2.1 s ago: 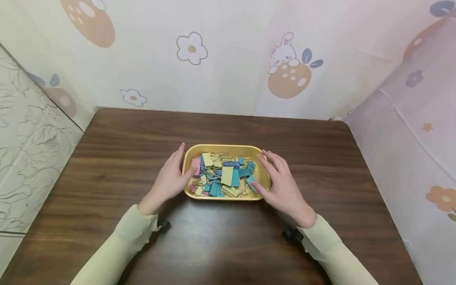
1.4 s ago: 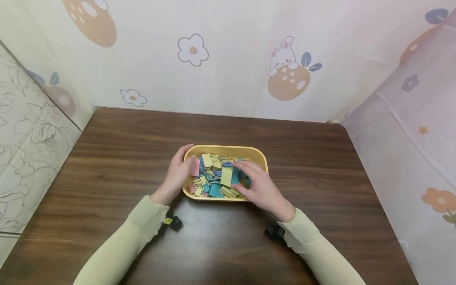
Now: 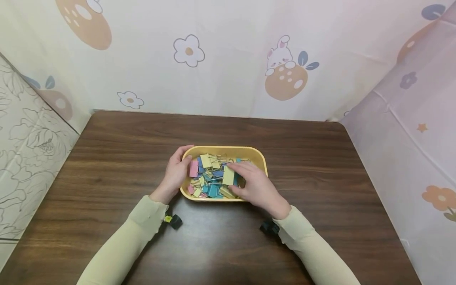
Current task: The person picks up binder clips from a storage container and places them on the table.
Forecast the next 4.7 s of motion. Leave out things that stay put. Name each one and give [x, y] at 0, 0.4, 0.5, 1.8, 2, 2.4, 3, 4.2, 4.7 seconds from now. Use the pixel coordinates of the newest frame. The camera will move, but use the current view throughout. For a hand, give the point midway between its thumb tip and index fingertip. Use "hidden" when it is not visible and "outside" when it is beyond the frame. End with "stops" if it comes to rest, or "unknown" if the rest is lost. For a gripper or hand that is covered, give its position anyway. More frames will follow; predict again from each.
large yellow binder clip: [229, 176] [241, 171] [247, 169] [281, 168] stops
right hand: [235, 177] [247, 175] [254, 175] [290, 171] [290, 172] [288, 167] [250, 178] [235, 180] [239, 181]

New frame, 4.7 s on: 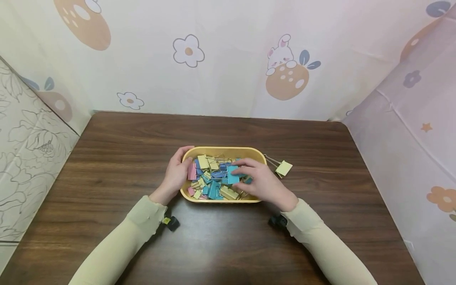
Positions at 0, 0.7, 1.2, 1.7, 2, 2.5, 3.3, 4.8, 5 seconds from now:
large teal binder clip: [233, 175] [272, 161] [295, 156] [295, 159] [294, 160] [293, 160] hidden [295, 160] [295, 160]
right hand: [240, 182] [278, 168] [301, 160] [302, 161] [302, 161] [304, 158] [276, 159] [236, 195] [236, 195]

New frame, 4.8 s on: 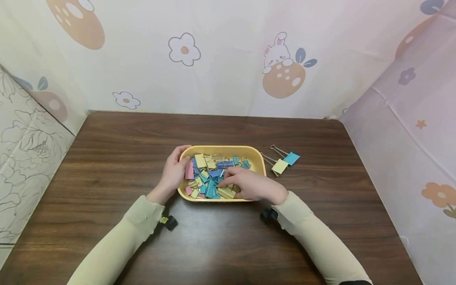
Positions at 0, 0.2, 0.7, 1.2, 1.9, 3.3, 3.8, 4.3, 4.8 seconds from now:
large yellow binder clip: [226, 192] [226, 192] [226, 192] [222, 184] [250, 158] [275, 187] stops
right hand: [233, 193] [233, 194] [233, 194] [229, 185] [257, 159] [282, 188] [284, 185] [267, 172] [236, 178]

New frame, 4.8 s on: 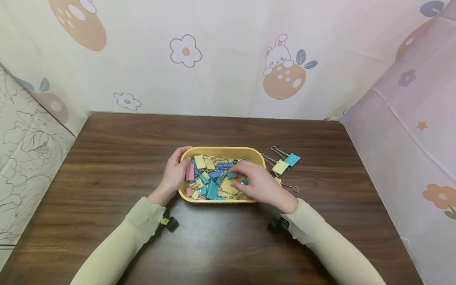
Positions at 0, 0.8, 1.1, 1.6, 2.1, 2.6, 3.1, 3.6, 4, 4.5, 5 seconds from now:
small teal binder clip: [219, 180] [219, 180] [219, 180] [228, 173] [250, 167] [286, 168] [288, 176] stops
right hand: [237, 179] [227, 177] [228, 179] [231, 176] [263, 169] [297, 169] [299, 177] [299, 177] [299, 173] [278, 170] [245, 172]

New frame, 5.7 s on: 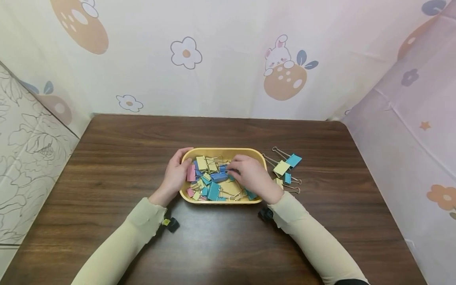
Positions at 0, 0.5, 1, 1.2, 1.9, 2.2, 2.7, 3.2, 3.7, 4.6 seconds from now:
blue binder clip: [224, 169] [226, 169] [231, 166] [235, 165] [286, 164] [301, 169] [299, 174] stops
right hand: [233, 173] [235, 166] [241, 159] [246, 157] [301, 156] [316, 162] [314, 172] [316, 176] [303, 168] [237, 182]

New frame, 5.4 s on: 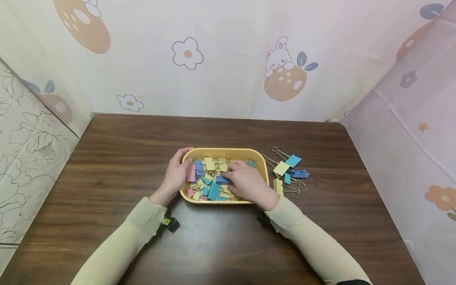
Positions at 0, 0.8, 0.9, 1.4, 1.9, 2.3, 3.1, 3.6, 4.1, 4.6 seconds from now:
blue binder clip: [223, 180] [221, 176] [222, 176] [230, 184] [260, 178] [288, 172] [315, 168] [310, 170] stops
right hand: [233, 182] [228, 181] [228, 182] [236, 190] [265, 182] [292, 177] [325, 170] [321, 172] [318, 158] [275, 167]

